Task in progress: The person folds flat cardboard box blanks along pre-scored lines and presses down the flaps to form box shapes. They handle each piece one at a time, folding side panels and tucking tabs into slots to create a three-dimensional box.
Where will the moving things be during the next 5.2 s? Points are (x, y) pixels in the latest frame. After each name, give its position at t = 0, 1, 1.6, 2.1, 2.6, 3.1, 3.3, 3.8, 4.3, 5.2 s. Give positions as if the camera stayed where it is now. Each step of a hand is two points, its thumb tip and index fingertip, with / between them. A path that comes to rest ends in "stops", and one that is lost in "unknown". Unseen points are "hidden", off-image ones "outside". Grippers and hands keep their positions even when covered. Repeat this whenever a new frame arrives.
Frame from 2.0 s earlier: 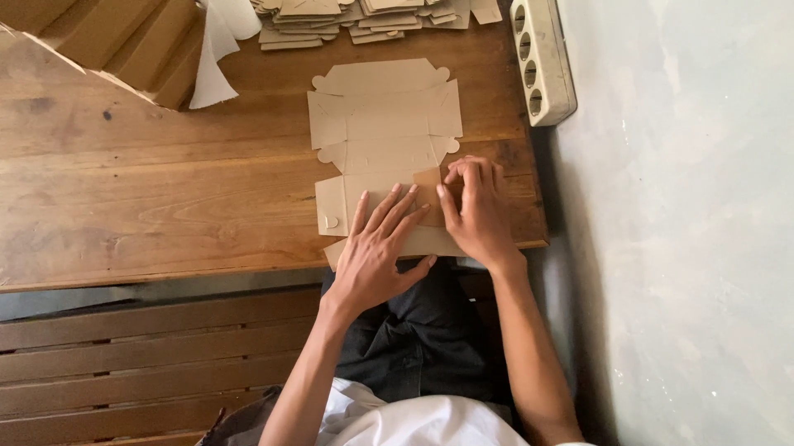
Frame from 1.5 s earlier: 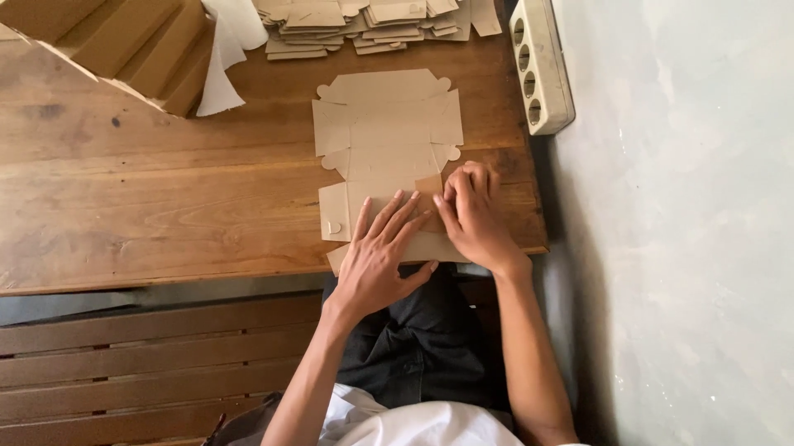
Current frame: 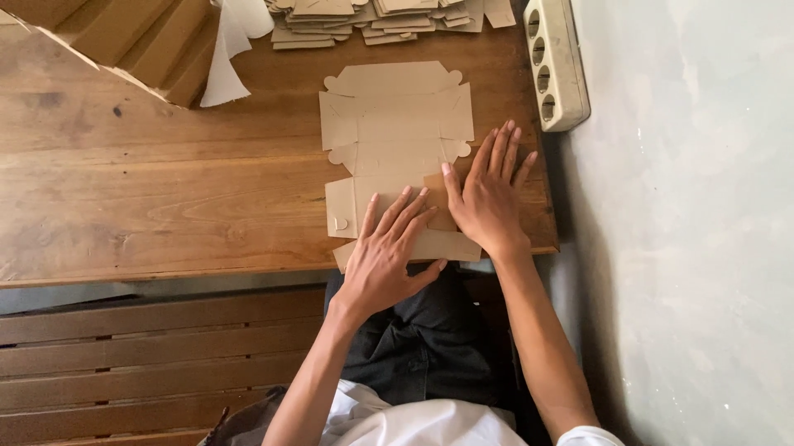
left hand: (446, 265)/(438, 210) (446, 264)/(438, 210) (447, 265)/(439, 208) (446, 267)/(437, 210) (446, 266)/(437, 211) (447, 266)/(439, 210) (447, 266)/(438, 210) (445, 267)/(438, 210) (368, 212)/(355, 164) (378, 243)/(332, 180)
right hand: (446, 165)/(491, 134) (441, 209)/(496, 165) (440, 182)/(475, 143) (448, 219)/(463, 182) (444, 183)/(473, 148) (448, 199)/(478, 165) (451, 220)/(481, 186) (448, 189)/(480, 160) (446, 188)/(479, 156) (445, 184)/(469, 145)

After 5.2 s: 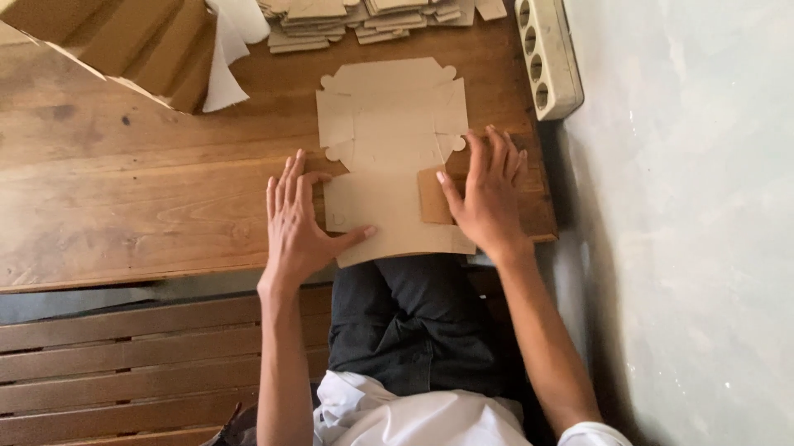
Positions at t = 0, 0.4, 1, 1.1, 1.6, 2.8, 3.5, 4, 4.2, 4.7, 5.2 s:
flat brown cardboard box blank: (396, 159) (401, 157) (395, 159) (394, 160) (393, 162) (416, 154) (419, 155) stops
left hand: (377, 237)/(330, 178) (385, 232)/(330, 185) (376, 211)/(328, 185) (373, 207)/(327, 186) (360, 206)/(323, 183) (393, 219)/(385, 173) (390, 206)/(330, 162) (383, 181)/(320, 149) (390, 207)/(337, 176) (387, 194)/(330, 171) (374, 161)/(321, 136)
right hand: (441, 177)/(463, 138) (398, 209)/(411, 207) (396, 196)/(412, 204) (397, 194)/(413, 205) (398, 189)/(411, 201) (396, 197)/(432, 195) (398, 198)/(434, 193) stops

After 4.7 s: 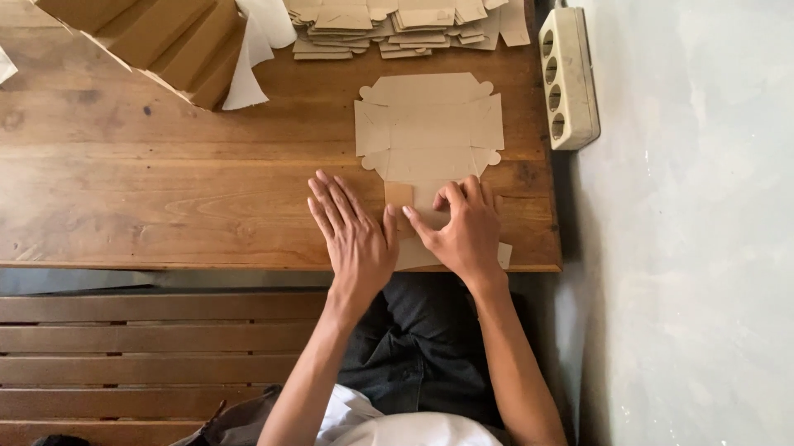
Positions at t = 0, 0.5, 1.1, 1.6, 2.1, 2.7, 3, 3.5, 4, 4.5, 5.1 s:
left hand: (392, 207)/(337, 178) (382, 172)/(332, 143) (389, 216)/(343, 185) (386, 181)/(341, 149) (389, 211)/(345, 177) (390, 201)/(339, 168) (391, 183)/(340, 152) (390, 216)/(345, 175) (392, 193)/(341, 158) (392, 207)/(347, 166) (394, 207)/(344, 170)

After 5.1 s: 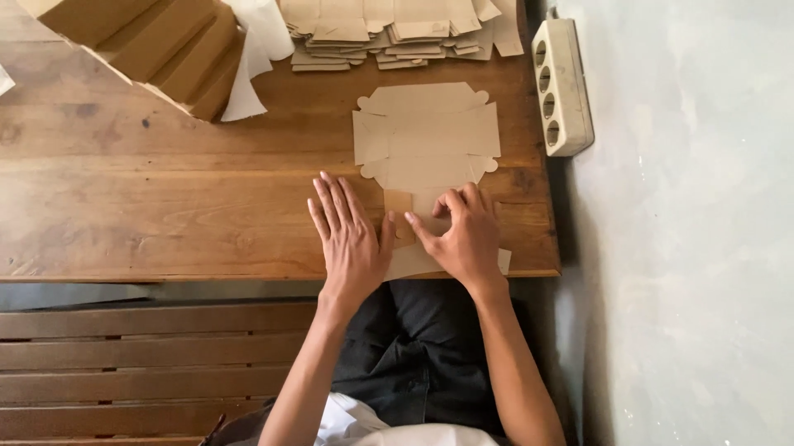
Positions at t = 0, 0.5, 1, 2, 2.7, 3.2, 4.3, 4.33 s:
flat brown cardboard box blank: (428, 178) (429, 176) (429, 177) (430, 180) (441, 247) (413, 234) stops
left hand: (393, 214)/(343, 179) (391, 198)/(347, 162) (393, 230)/(349, 190) (379, 232)/(398, 191) (335, 222)/(339, 210) (391, 210)/(357, 159) (454, 252)/(440, 198) (454, 252)/(441, 198)
right hand: (409, 218)/(439, 218) (408, 217)/(439, 219) (408, 217)/(439, 219) (508, 223)/(468, 199) (552, 214)/(541, 211) (477, 191)/(475, 186) (455, 216)/(469, 219) (454, 216)/(469, 218)

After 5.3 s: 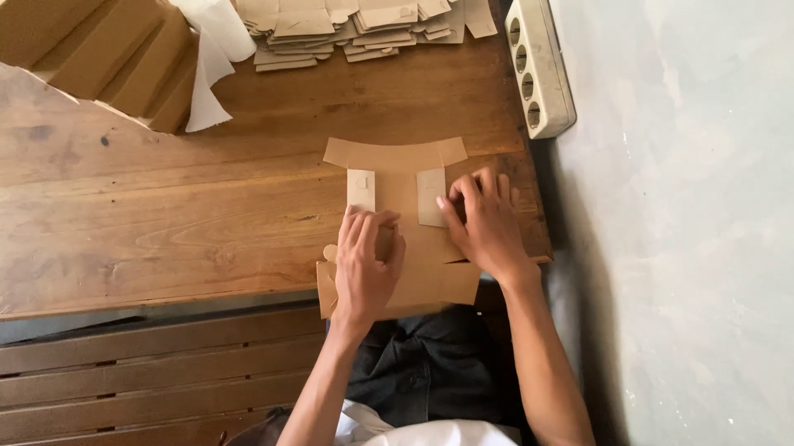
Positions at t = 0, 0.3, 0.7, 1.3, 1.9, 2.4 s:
left hand: (398, 234)/(397, 215) (400, 241)/(395, 220) (396, 241)/(393, 223) (401, 231)/(405, 225) (355, 196)/(356, 207) (423, 222)/(413, 206)
right hand: (442, 201)/(459, 204) (448, 215)/(458, 210) (446, 215)/(457, 211) (441, 204)/(448, 170) (438, 187)/(440, 156) (442, 200)/(443, 160)

